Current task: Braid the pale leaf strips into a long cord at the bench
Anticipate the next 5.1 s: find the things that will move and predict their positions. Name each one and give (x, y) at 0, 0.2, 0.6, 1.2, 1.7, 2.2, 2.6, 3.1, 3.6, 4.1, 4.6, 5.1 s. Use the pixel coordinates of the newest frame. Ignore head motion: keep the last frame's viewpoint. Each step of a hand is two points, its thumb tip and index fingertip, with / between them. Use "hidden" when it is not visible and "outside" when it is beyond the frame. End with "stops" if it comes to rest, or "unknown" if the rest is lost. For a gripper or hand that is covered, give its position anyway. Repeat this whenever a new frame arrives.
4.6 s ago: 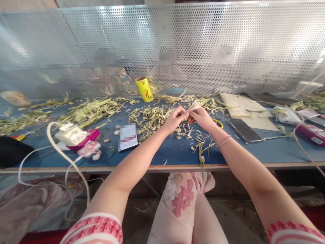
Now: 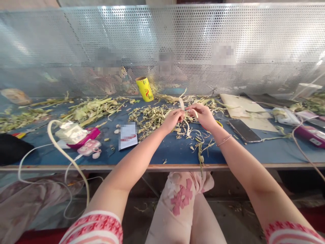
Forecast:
left hand: (183, 112)/(181, 118) (185, 113)/(180, 119) (188, 117)/(183, 123) (189, 118)/(184, 116) (191, 119)/(184, 112) (187, 115)/(187, 113) (185, 114)/(186, 112) (187, 115)/(184, 113) (185, 112)/(187, 111) (187, 112)/(186, 112) (186, 110)/(186, 109) (188, 112)/(188, 111)
right hand: (187, 110)/(186, 111) (189, 110)/(185, 112) (185, 115)/(188, 112) (187, 112)/(190, 112) (190, 107)/(194, 110) (191, 106)/(194, 109) (189, 108)/(193, 110) (190, 111)/(191, 111) (192, 110)/(194, 109) (193, 110)/(196, 110) stops

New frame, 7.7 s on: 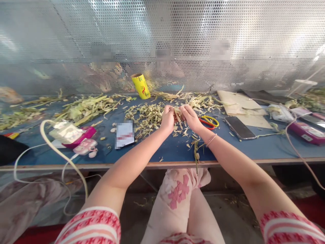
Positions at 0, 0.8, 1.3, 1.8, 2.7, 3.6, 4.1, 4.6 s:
pale leaf strips being braided: (177, 112) (184, 110) (181, 109) (182, 110) (178, 108) (179, 108) stops
left hand: (174, 106)/(173, 109) (183, 107)/(180, 110) (172, 102)/(172, 106) (181, 106)/(181, 112) (173, 102)/(174, 107) (171, 100)/(173, 108) (181, 104)/(180, 110) (180, 104)/(178, 110)
right hand: (181, 107)/(182, 112) (187, 104)/(190, 108) (187, 101)/(191, 107) (182, 107)/(186, 112) (181, 109)/(182, 111) (182, 105)/(185, 108) (180, 107)/(184, 113) (181, 106)/(184, 112)

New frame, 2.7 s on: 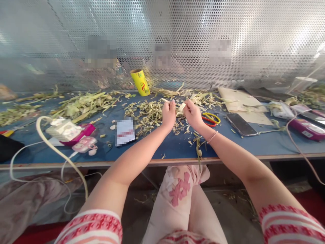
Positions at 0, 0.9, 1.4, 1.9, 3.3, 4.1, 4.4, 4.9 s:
left hand: (175, 100)/(175, 105) (172, 98)/(173, 106) (182, 102)/(181, 107) (181, 102)/(179, 107) (182, 102)/(180, 108) (183, 104)/(180, 109) (180, 104)/(178, 107) (175, 100)/(173, 106)
right hand: (182, 107)/(183, 109) (183, 103)/(186, 106) (181, 105)/(185, 111) (182, 103)/(185, 110) (184, 103)/(189, 109) (184, 103)/(191, 109) (183, 103)/(190, 108) (180, 103)/(186, 108)

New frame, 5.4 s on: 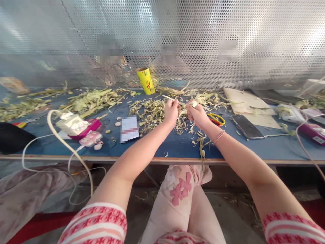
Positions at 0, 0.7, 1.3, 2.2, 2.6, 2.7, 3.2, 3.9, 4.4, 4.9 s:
pale leaf strips being braided: (183, 104) (189, 105) stops
left hand: (178, 98)/(177, 104) (187, 104)/(185, 106) (188, 106)/(187, 108) (187, 105)/(185, 106) (189, 107)/(187, 109) (189, 109)/(188, 110) (188, 107)/(187, 108) (187, 102)/(185, 106) (184, 100)/(181, 103) (189, 105)/(187, 106)
right hand: (184, 104)/(190, 107) (190, 99)/(194, 106) (188, 105)/(194, 108) (187, 107)/(193, 108) (190, 104)/(195, 107) (190, 105)/(195, 108) (188, 106)/(196, 110) (187, 106)/(193, 113) (190, 105)/(194, 108) (191, 106)/(192, 109)

